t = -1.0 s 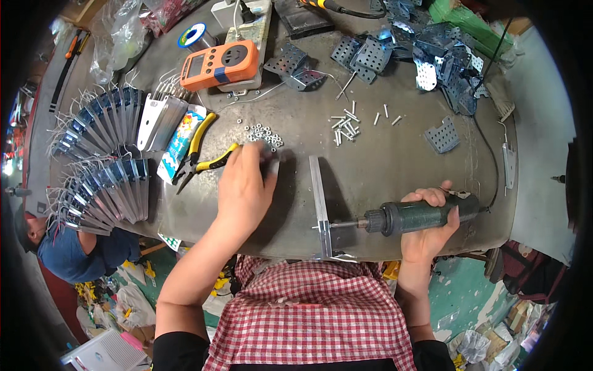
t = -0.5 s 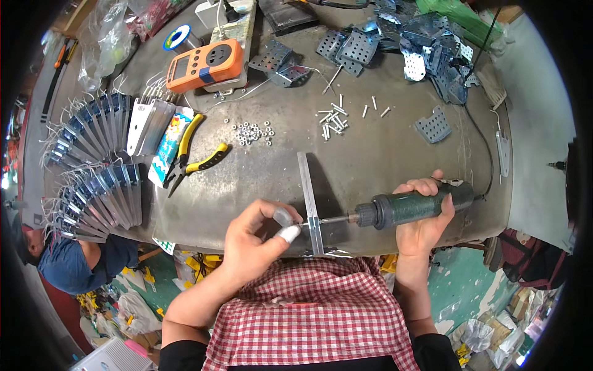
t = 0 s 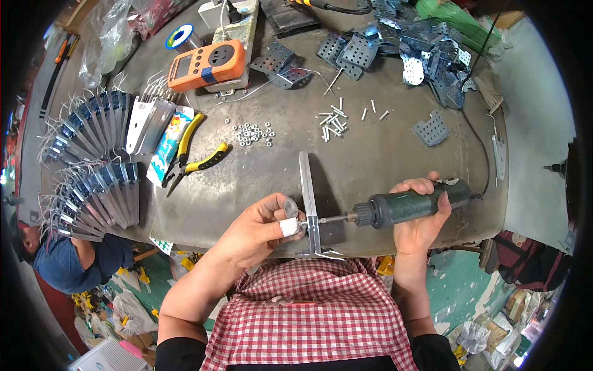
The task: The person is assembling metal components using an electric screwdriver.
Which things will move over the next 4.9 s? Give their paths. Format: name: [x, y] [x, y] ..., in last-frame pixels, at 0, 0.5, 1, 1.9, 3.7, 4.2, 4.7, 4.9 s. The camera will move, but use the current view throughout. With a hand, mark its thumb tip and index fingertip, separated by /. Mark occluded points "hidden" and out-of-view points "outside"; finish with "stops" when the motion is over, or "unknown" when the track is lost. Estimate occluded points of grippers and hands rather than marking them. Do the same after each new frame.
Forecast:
dark green electric screwdriver: [406, 206] [405, 206] [407, 205] [440, 162] [477, 144] stops
tapered metal heating plate with wires and bracket: [309, 206] [303, 205] [303, 207] [352, 219] [304, 224] [288, 197] [298, 205] [294, 199]
left hand: [291, 225]/[289, 212] [301, 233]/[290, 225] [309, 236]/[297, 228] [326, 224]/[341, 210] [285, 204]/[295, 189] [279, 177]/[298, 179] [296, 198]/[305, 183] [287, 186]/[301, 176]
right hand: [448, 197]/[437, 175] [446, 198]/[435, 175] [449, 199]/[440, 174] [471, 130]/[452, 130] [334, 192]/[337, 184] [356, 164]/[356, 154] [321, 195]/[330, 174] [348, 153]/[350, 137]

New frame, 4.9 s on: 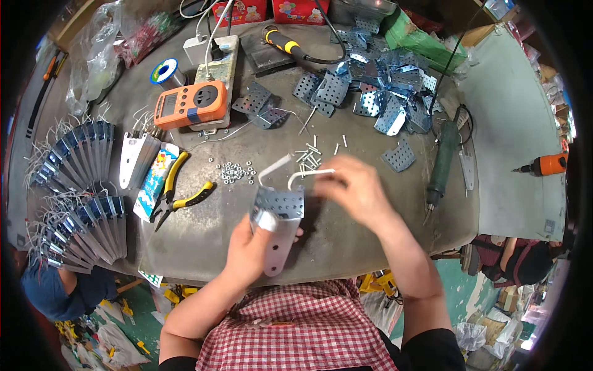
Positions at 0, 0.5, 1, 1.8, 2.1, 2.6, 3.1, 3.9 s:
tapered metal heating plate with wires and bracket: [277, 230] [286, 228] [314, 215] hidden hidden hidden hidden hidden
tapered metal heating plate with wires: hidden hidden hidden [370, 159] [353, 181] [322, 236] [316, 243] [283, 247]
blue perforated metal bracket: hidden hidden hidden [281, 102] [286, 114] [287, 202] [293, 214] [272, 220]
left hand: [271, 219]/[283, 208] [283, 217]/[286, 195] [313, 232]/[314, 192] [273, 91]/[268, 86] [267, 120]/[272, 105] [269, 209]/[269, 191] [273, 212]/[280, 191] [273, 241]/[272, 246]
right hand: [325, 186]/[326, 171] [295, 214]/[292, 204] [310, 223]/[308, 194] [375, 167]/[384, 131] [360, 194]/[359, 151] [333, 250]/[314, 198] [332, 257]/[307, 205] [436, 165]/[456, 148]

